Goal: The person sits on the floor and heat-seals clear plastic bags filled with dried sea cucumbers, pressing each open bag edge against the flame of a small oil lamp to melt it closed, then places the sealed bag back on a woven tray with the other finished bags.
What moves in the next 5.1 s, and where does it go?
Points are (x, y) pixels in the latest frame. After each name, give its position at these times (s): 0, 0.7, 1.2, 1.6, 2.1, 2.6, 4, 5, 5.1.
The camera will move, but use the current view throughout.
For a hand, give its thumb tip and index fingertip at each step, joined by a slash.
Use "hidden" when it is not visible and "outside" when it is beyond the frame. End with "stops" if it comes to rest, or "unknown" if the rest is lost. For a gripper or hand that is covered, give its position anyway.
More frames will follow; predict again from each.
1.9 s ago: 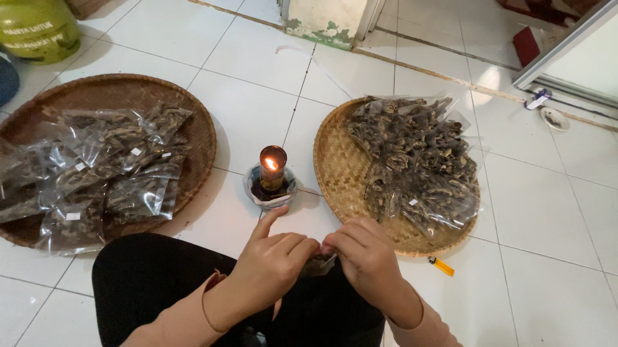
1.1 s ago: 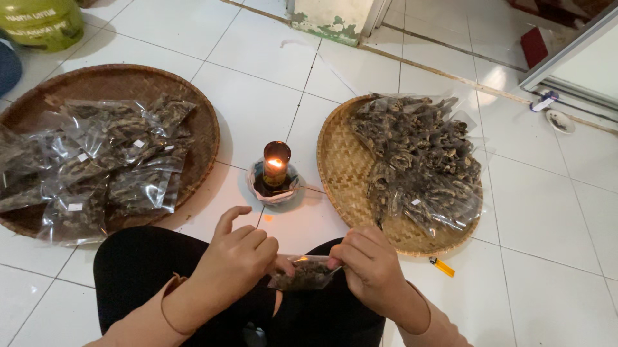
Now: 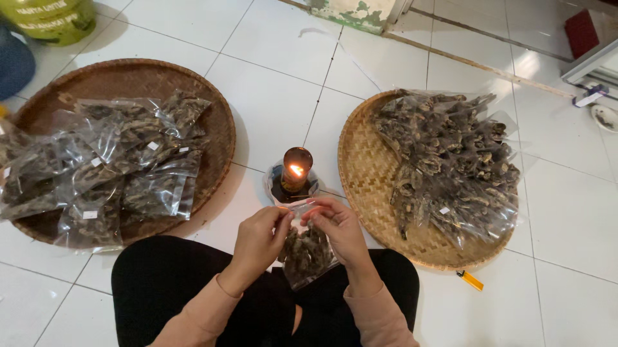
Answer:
clear plastic bag of dried sea cucumbers: (306, 249) (303, 237) (304, 243) (305, 240) (304, 239) (304, 235) (305, 225) stops
left hand: (291, 216)/(288, 216) (294, 207)/(290, 208) (296, 208)/(294, 209) (289, 202)/(288, 205) (289, 199)/(287, 203) (291, 196)/(289, 201) (290, 193)/(288, 192) stops
right hand: (315, 215)/(310, 204) (307, 208)/(304, 199) (316, 202)/(309, 206) (312, 195)/(309, 199) (309, 193)/(306, 195) (311, 190)/(308, 192) (321, 187)/(317, 187) (324, 185)/(322, 183) (326, 185)/(323, 183)

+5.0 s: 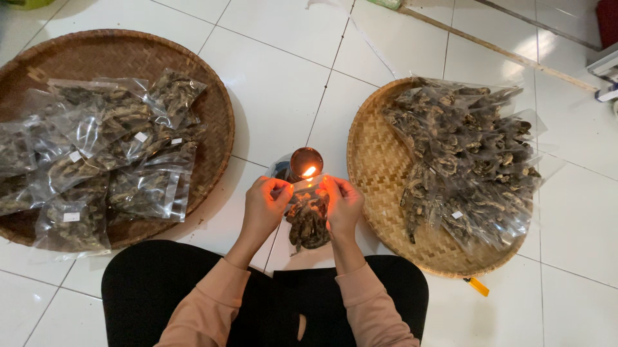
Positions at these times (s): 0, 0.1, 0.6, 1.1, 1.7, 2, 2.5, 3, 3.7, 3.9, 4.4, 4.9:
clear plastic bag of dried sea cucumbers: (308, 219) (308, 219) (310, 216) (313, 216) (316, 214) (318, 214) (320, 213) (322, 213) (306, 213) (309, 212) (317, 210) (323, 209)
left hand: (290, 188)/(287, 189) (290, 188)/(287, 191) (290, 187)/(286, 190) (289, 188)/(288, 188) (294, 187)/(291, 186) (293, 188)/(293, 186) (293, 183)/(295, 181) (294, 186)/(297, 182) (275, 187)/(276, 185) (279, 184)/(280, 183) (289, 182)/(291, 179) (293, 180)/(296, 178)
right hand: (329, 179)/(325, 178) (330, 179)/(327, 178) (333, 177)/(330, 176) (335, 175)/(334, 174) (341, 172)/(338, 172) (342, 171)/(339, 173) (344, 169)/(341, 170) (347, 168)/(345, 170) (326, 169)/(323, 171) (330, 168)/(328, 168) (341, 166)/(340, 166) (349, 165)/(346, 165)

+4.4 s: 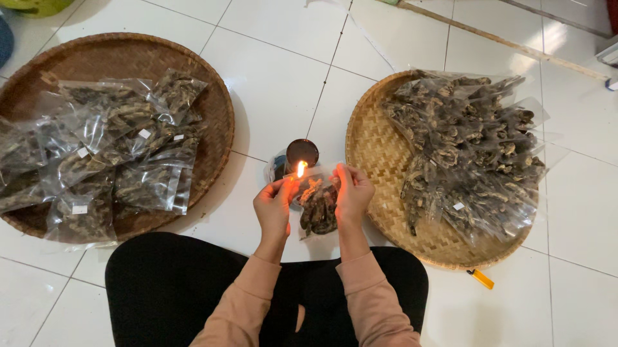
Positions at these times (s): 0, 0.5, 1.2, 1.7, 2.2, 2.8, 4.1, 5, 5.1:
clear plastic bag of dried sea cucumbers: (318, 204) (323, 203) (327, 202) (331, 202) (334, 201) (328, 201) (299, 211) (309, 206) (313, 205)
left hand: (290, 177)/(292, 174) (294, 174)/(296, 173) (298, 174)/(301, 173) (303, 173)/(305, 172) (307, 172)/(310, 171) (298, 174)/(300, 172) (262, 188)/(262, 188) (277, 180)/(277, 179) (281, 179)/(282, 178)
right hand: (341, 160)/(340, 160) (348, 159)/(345, 160) (354, 159)/(349, 164) (359, 159)/(355, 163) (364, 159)/(360, 162) (356, 157)/(351, 161) (313, 162)/(310, 162) (329, 156)/(325, 158) (334, 156)/(331, 158)

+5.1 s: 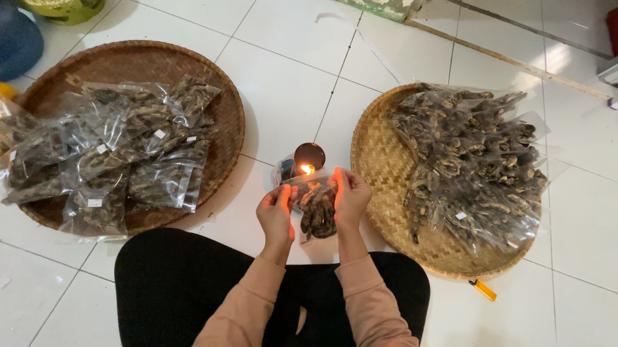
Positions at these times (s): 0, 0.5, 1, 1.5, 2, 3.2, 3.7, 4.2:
clear plastic bag of dried sea cucumbers: (318, 209) (332, 207) (353, 210) (357, 247) (341, 292) (302, 314) (244, 281) (174, 123)
left hand: (287, 183)/(288, 182) (305, 175)/(308, 173) (331, 189)/(331, 189) (342, 236)/(342, 231) (322, 251)/(321, 250) (286, 270)/(283, 269) (223, 257)/(218, 260) (108, 115)/(114, 113)
right hand: (340, 162)/(336, 164) (360, 160)/(355, 165) (388, 178)/(384, 179) (351, 251)/(362, 225) (346, 271)/(359, 242) (308, 281)/(319, 267) (298, 249)/(300, 241) (445, 207)/(442, 205)

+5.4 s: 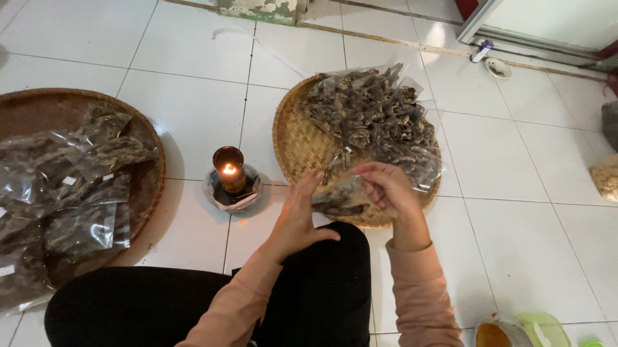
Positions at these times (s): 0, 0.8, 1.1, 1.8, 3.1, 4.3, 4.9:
clear plastic bag of dried sea cucumbers: (343, 198) (315, 245) (309, 224) (308, 223) (312, 236) (328, 245) (307, 255)
left hand: (338, 236)/(317, 176) (320, 262)/(316, 214) (320, 260)/(292, 206) (322, 244)/(288, 208) (330, 255)/(308, 219) (329, 263)/(317, 235) (286, 254)/(290, 226)
right hand: (363, 171)/(355, 169) (338, 215)/(339, 206) (348, 220)/(349, 215) (355, 220)/(358, 209) (313, 234)/(318, 223) (329, 257)/(339, 233) (361, 252)/(347, 251)

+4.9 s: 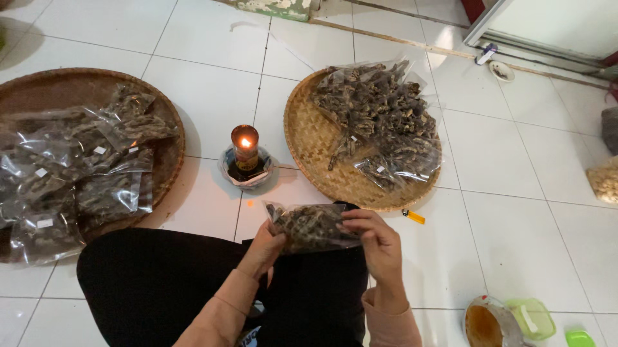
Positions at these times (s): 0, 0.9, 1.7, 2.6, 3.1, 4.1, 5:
clear plastic bag of dried sea cucumbers: (312, 227) (303, 229) (306, 227) (311, 239) (305, 216) (321, 230) (313, 234)
left hand: (292, 228)/(296, 206) (283, 242)/(285, 209) (281, 231)/(292, 201) (301, 258)/(309, 216) (291, 241)/(298, 204) (328, 217)/(320, 206) (294, 222)/(296, 208)
right hand: (361, 227)/(348, 225) (351, 218)/(355, 209) (349, 238)/(339, 225) (332, 227)/(332, 221) (382, 210)/(378, 186) (347, 202)/(341, 199) (346, 217)/(341, 209)

